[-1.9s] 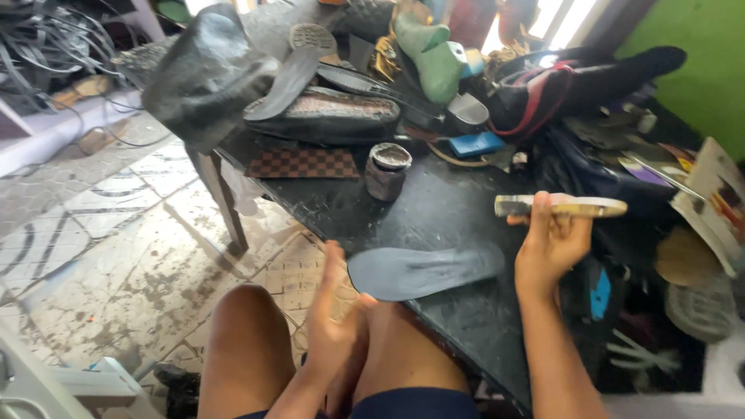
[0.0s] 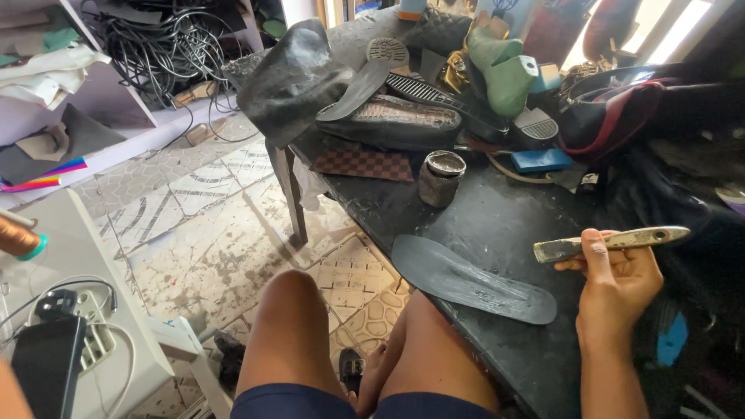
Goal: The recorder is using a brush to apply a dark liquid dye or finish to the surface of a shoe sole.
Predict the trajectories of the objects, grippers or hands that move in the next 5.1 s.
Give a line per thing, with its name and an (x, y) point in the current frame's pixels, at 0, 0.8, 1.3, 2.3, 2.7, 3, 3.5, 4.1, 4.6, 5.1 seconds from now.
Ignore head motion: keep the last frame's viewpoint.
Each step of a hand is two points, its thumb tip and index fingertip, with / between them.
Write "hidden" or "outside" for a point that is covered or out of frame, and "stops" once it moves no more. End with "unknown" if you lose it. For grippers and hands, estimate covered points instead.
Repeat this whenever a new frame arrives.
dark grey shoe sole: (471, 283) (437, 303) (334, 268) (404, 77) (401, 82) (401, 82) (409, 83) (419, 85) stops
wooden-handled brush: (611, 242) (496, 285) (533, 259) (533, 251) (545, 243) (554, 243) (551, 242) (554, 242) (571, 233) (605, 234)
small dark open jar: (441, 179) (441, 179) (441, 179) (441, 179) (441, 179) (441, 179) (441, 179) (441, 179) (449, 177) (497, 228)
left hand: (23, 201)/(21, 194) (384, 290)/(416, 278) (294, 258)/(332, 246) (388, 138)/(370, 106) (414, 196)/(397, 170) (378, 138)/(338, 109) (402, 122)/(357, 89) (422, 134)/(377, 111) (474, 200)/(437, 152) (512, 249)/(495, 195)
right hand: (590, 230)/(595, 230) (499, 272)/(489, 276) (534, 254)/(515, 258) (541, 238)/(524, 243) (550, 234)/(536, 241) (561, 232)/(549, 240) (556, 231)/(544, 237) (557, 232)/(545, 239) (564, 229)/(561, 225) (582, 228)/(593, 225)

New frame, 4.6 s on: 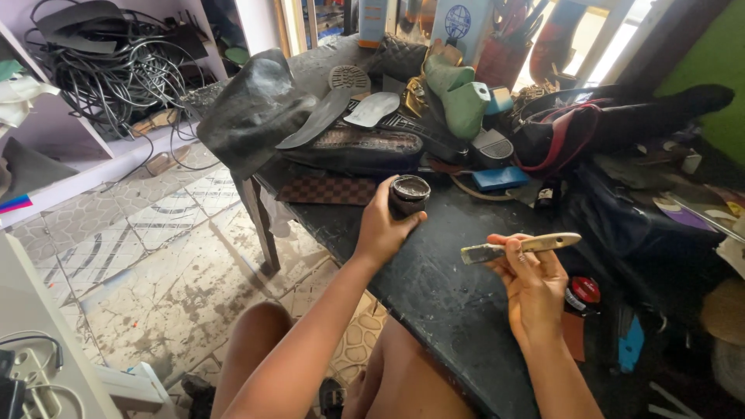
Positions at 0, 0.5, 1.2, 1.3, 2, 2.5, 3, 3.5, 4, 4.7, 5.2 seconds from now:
wooden-handled brush: (520, 246) (551, 246) (528, 250) (526, 248) (489, 247) (472, 257) stops
small dark open jar: (407, 198) (454, 245) (456, 252) (455, 252) (460, 257) (460, 263) (451, 261) stops
left hand: (430, 219)/(393, 175) (467, 265)/(449, 214) (452, 244)/(457, 224) (452, 244)/(456, 225) (460, 270)/(458, 227) (459, 272)/(454, 229) (413, 220)/(424, 221) (382, 245)/(402, 209) (369, 300)/(365, 274) (320, 324)/(308, 299) (316, 325)/(309, 302)
right hand: (513, 242)/(510, 239) (529, 241)/(539, 237) (509, 243)/(519, 226) (509, 244)/(518, 225) (487, 250)/(501, 236) (510, 281)/(534, 233) (666, 264)/(582, 227) (657, 264)/(578, 229) (428, 320)/(439, 306) (321, 326)/(336, 298) (379, 311)/(356, 291)

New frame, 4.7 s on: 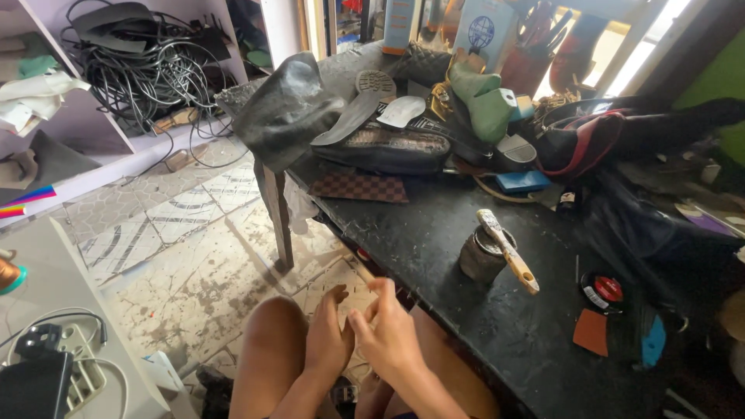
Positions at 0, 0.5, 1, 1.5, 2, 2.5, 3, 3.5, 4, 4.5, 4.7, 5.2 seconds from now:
left hand: (352, 312)/(340, 288) (349, 313)/(342, 291) (364, 318)/(354, 290) (347, 318)/(336, 289) (423, 314)/(426, 288) (393, 283)/(391, 255) (404, 287)/(377, 257) (409, 274)/(393, 242) (400, 314)/(410, 293) (432, 294)/(430, 260) (434, 287)/(430, 257) (409, 286)/(429, 266)
right hand: (358, 311)/(371, 286) (417, 296)/(395, 278) (389, 274)/(407, 255) (342, 312)/(348, 285) (364, 332)/(369, 308) (363, 352)/(361, 328) (361, 348)/(358, 332) (358, 367)/(361, 344) (370, 329)/(383, 299) (356, 365)/(350, 342) (351, 396)/(348, 377) (502, 334)/(485, 321)

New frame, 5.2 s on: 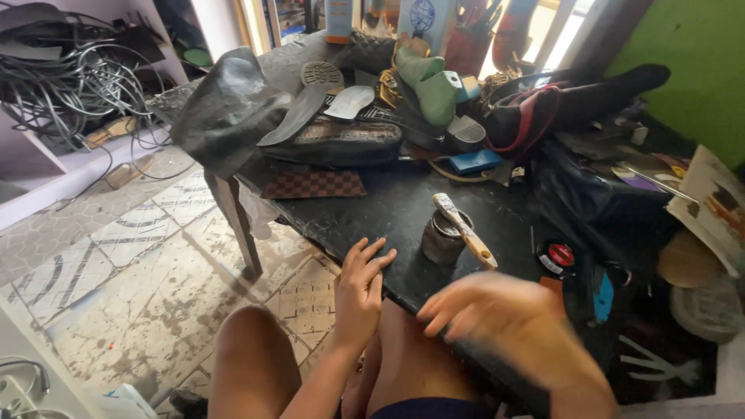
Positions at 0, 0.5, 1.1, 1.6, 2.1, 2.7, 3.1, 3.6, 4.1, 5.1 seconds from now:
wooden-handled brush: (466, 230) (466, 230) (507, 172) (513, 172) (522, 173) stops
small dark open jar: (445, 237) (450, 239) (490, 179) (501, 183) (507, 184) stops
left hand: (378, 276)/(395, 254) (371, 292)/(394, 257) (374, 288)/(391, 257) (374, 287)/(391, 258) (369, 292)/(386, 270) (332, 305)/(398, 244) (386, 395)/(382, 266) (419, 407)/(388, 269) (443, 414)/(466, 326) (159, 365)/(270, 233)
right hand: (468, 311)/(451, 301) (442, 272)/(468, 225) (475, 194)/(508, 177) (494, 203)/(528, 182) (567, 255)/(515, 232) (373, 381)/(362, 314) (463, 285)/(407, 242) (463, 313)/(426, 253) (458, 327)/(408, 268) (698, 327)/(585, 233)

